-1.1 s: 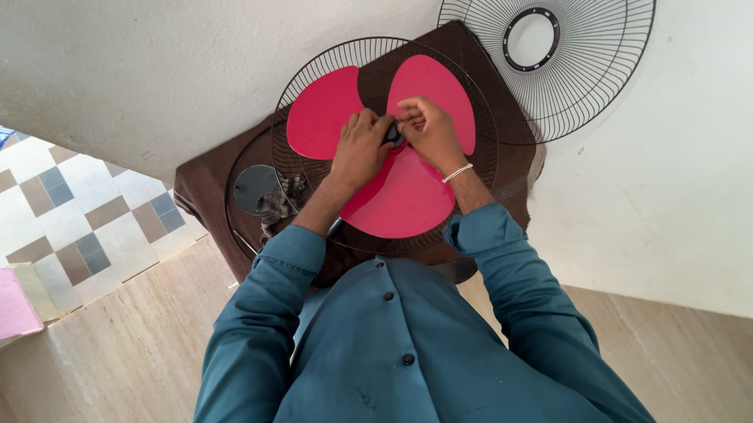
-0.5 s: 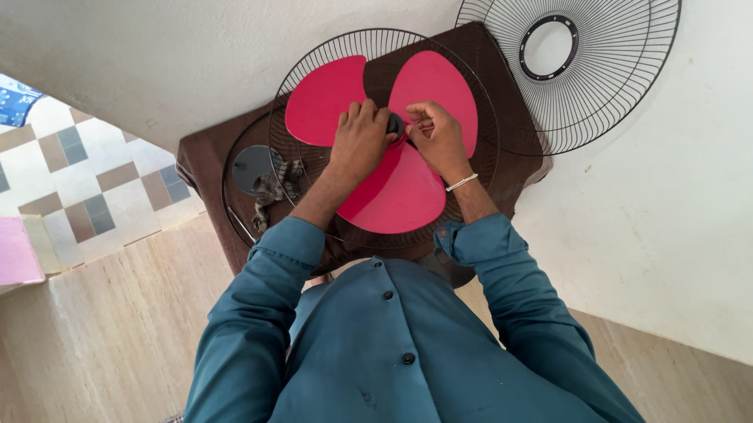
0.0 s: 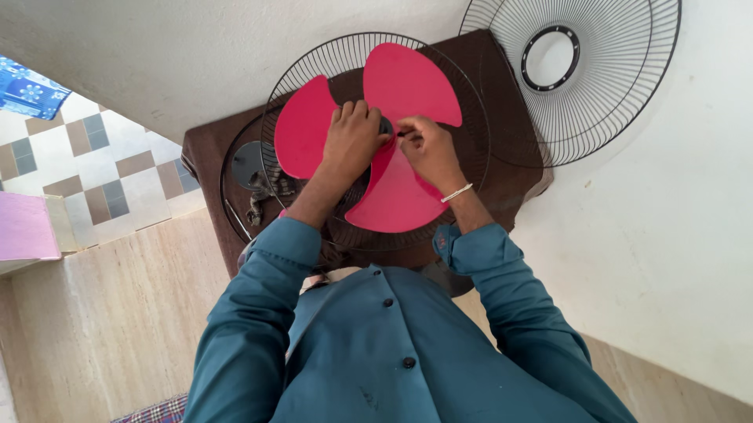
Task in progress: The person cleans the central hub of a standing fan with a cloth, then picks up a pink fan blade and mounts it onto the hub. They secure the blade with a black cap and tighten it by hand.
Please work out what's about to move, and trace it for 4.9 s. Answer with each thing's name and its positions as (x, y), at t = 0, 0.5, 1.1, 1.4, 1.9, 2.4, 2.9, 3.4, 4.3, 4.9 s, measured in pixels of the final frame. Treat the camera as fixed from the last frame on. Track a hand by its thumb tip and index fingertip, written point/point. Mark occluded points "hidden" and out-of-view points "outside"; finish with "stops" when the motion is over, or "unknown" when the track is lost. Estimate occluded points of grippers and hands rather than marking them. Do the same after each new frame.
pink three-blade fan propeller: (380, 134) (380, 143) (390, 141) (390, 142) (390, 145) (388, 139) (395, 136) (397, 129) (399, 135) (402, 133)
black blade cap: (382, 127) (380, 135) (391, 135) (391, 137) (391, 142) (391, 133) (398, 133) (405, 125) stops
left hand: (386, 139)/(373, 120) (370, 136)/(390, 127) (389, 136)/(383, 127) (389, 145)/(390, 127) (381, 142)/(403, 132) (368, 140)/(397, 108) (319, 151)/(310, 117) (323, 150)/(316, 120) (324, 149)/(317, 133) (339, 162)/(332, 134)
right hand: (401, 142)/(400, 124) (406, 153)/(403, 130) (411, 152)/(408, 134) (413, 154)/(410, 137) (415, 154)/(413, 136) (402, 146)/(407, 112) (399, 144)/(394, 125) (413, 135)/(401, 114) (411, 141)/(401, 124) (418, 137)/(399, 122)

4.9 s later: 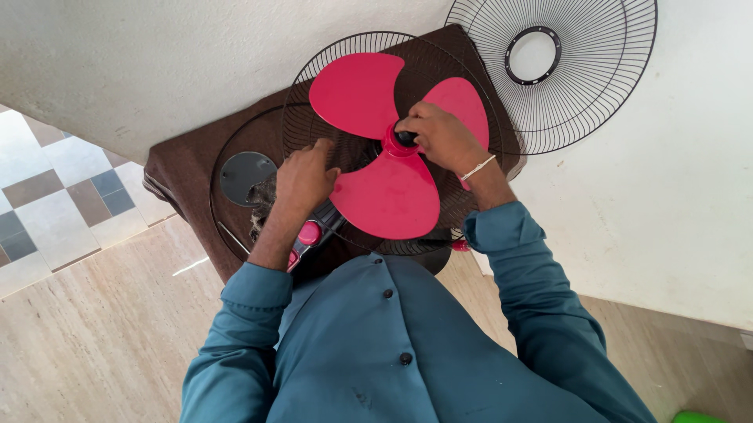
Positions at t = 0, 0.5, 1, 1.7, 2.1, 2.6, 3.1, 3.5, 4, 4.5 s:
left hand: (339, 173)/(328, 145) (340, 176)/(335, 149) (329, 160)/(332, 143) (347, 169)/(339, 159) (369, 188)/(364, 181) (347, 156)/(326, 113) (390, 242)/(389, 236) (344, 151)/(324, 111) (389, 221)/(387, 204) (311, 145)/(294, 120)

